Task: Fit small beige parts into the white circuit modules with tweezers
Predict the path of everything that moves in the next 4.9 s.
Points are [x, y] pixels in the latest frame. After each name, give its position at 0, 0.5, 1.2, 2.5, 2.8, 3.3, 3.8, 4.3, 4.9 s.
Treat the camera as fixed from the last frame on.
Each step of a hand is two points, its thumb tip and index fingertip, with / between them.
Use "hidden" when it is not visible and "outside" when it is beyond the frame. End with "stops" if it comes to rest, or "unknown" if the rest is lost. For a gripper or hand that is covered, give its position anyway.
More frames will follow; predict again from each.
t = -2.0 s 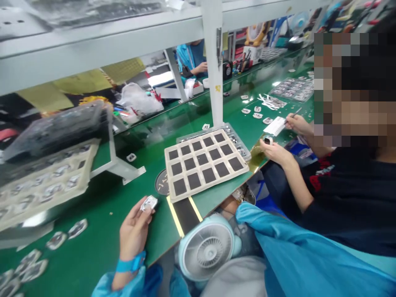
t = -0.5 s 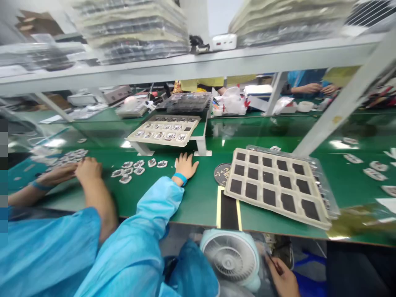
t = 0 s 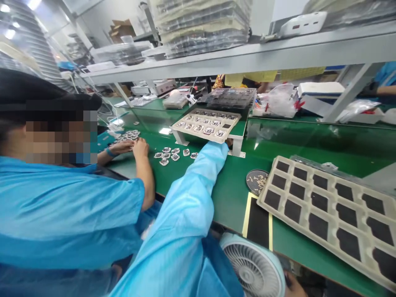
beige compartment tray: [328, 213] [328, 213] [328, 213] hidden hidden outside outside hidden hidden
black tweezers: hidden hidden outside [319, 238] [318, 238] [322, 236] [323, 242] [353, 247] [325, 231]
white circuit module: hidden [222, 154] [233, 182] [228, 178] stops
right hand: [278, 277]/[279, 274] [280, 274]/[278, 274] outside/[342, 292] [320, 238]/[314, 236] [321, 240]/[314, 236] [323, 237]/[316, 236] [321, 239]/[316, 235] [334, 240]/[324, 239] [300, 221]/[298, 218]

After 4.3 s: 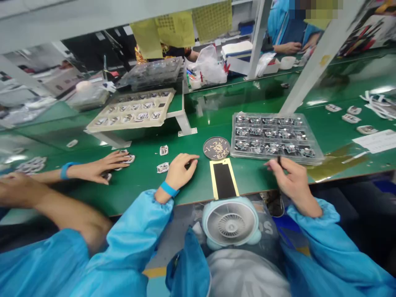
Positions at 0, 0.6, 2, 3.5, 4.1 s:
black tweezers: [280, 162] [264, 161] [243, 164] [244, 167] [311, 153]
white circuit module: [185, 158] [187, 157] [218, 165] [218, 162] [220, 165]
left hand: [196, 159]/[199, 157] [193, 163]/[189, 154] [221, 164]/[222, 159] [223, 161]/[224, 154] [223, 165]/[225, 160]
right hand: [270, 163]/[265, 166] [248, 164]/[248, 162] [230, 169]/[230, 166] [233, 171]/[233, 170] [295, 151]/[291, 154]

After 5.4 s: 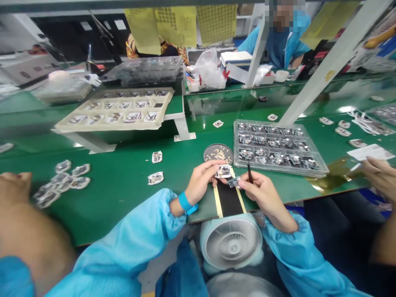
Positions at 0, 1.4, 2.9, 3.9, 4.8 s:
black tweezers: [250, 174] [248, 178] [248, 172] [242, 169] [239, 173]
small dark circuit board: [234, 182] [231, 177] [229, 172] [227, 171] [224, 173]
left hand: [222, 165]/[227, 163] [229, 182]/[229, 165] [231, 178]/[230, 164] [231, 175]/[230, 170] [225, 175]/[227, 170]
right hand: [237, 182]/[239, 184] [237, 181]/[240, 185] [234, 175]/[236, 180] [228, 175]/[231, 174] [229, 175]/[227, 172]

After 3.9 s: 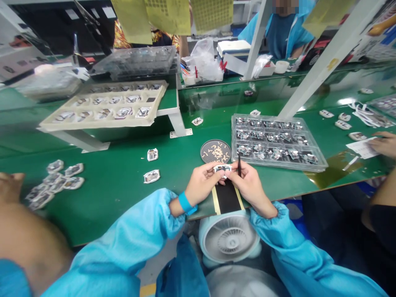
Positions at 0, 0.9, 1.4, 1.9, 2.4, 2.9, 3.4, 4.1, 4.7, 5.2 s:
black tweezers: [239, 166] [236, 169] [219, 140] [266, 158] [267, 174] [267, 173] [273, 167] [268, 186] [266, 183] [268, 190]
white circuit module: [223, 169] [219, 173] [202, 152] [158, 129] [141, 131] stops
white circuit module: [197, 121] [197, 121] [197, 121] [197, 121] [206, 139] [216, 159] [227, 182] [222, 182] [225, 184] [224, 185]
small dark circuit board: [223, 169] [219, 173] [202, 152] [178, 147] [154, 142] [131, 136] stops
left hand: [229, 172]/[227, 166] [222, 172]/[225, 167] [206, 154]/[206, 149] [156, 126]/[155, 124] [202, 134]/[201, 132] unknown
right hand: [225, 172]/[229, 170] [226, 172]/[225, 169] [217, 147]/[216, 147] [264, 150]/[255, 162] [259, 172]/[257, 176] [257, 173]/[257, 178] [268, 169]/[266, 168] [249, 186]/[250, 183] [247, 183]/[250, 182] [248, 189]/[246, 188]

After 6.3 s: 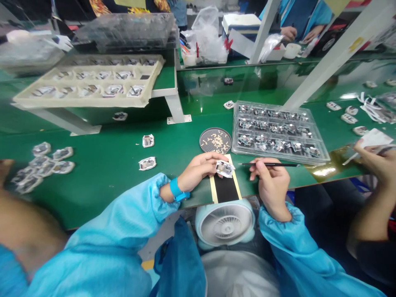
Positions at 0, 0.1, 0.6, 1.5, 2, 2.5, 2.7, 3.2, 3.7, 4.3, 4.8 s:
black tweezers: [270, 164] [270, 164] [268, 164] [256, 164] [248, 164] [238, 161] [240, 159] stops
white circuit module: [225, 168] [225, 168] [223, 162] [218, 154] [222, 159] stops
small dark circuit board: [246, 140] [246, 140] [246, 140] [251, 134] [234, 162] [223, 162] stops
left hand: [220, 171]/[227, 161] [220, 169]/[227, 161] [223, 167]/[224, 154] [221, 158]/[219, 147] [222, 156]/[224, 151] [226, 169]/[226, 151] [226, 169]/[227, 151] [222, 166]/[226, 151] [228, 170]/[226, 152] [227, 167]/[226, 154] [226, 165]/[223, 163]
right hand: [256, 163]/[257, 162] [256, 162]/[256, 163] [256, 163]/[255, 163] [243, 137]/[244, 133] [236, 165]/[241, 163] [229, 165]/[233, 174] [229, 163]/[234, 173] [226, 162]/[234, 171] [225, 162]/[231, 155] [226, 161]/[229, 157] [226, 162]/[229, 160]

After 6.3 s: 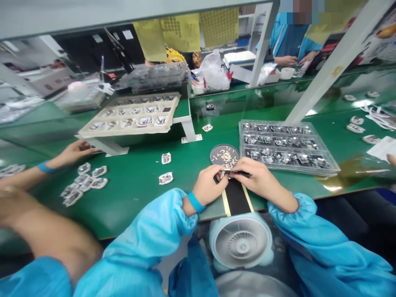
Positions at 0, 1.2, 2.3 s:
black tweezers: [240, 173] [269, 172] [241, 169]
white circuit module: [225, 174] [157, 137] [157, 137]
white circuit module: [207, 127] hidden [210, 176]
small dark circuit board: [225, 174] [157, 137] [157, 137]
left hand: [225, 176]/[228, 175] [213, 128]/[211, 125] [227, 189]/[214, 174]
right hand: [232, 174]/[231, 173] [262, 168]/[260, 178] [229, 176]/[228, 172]

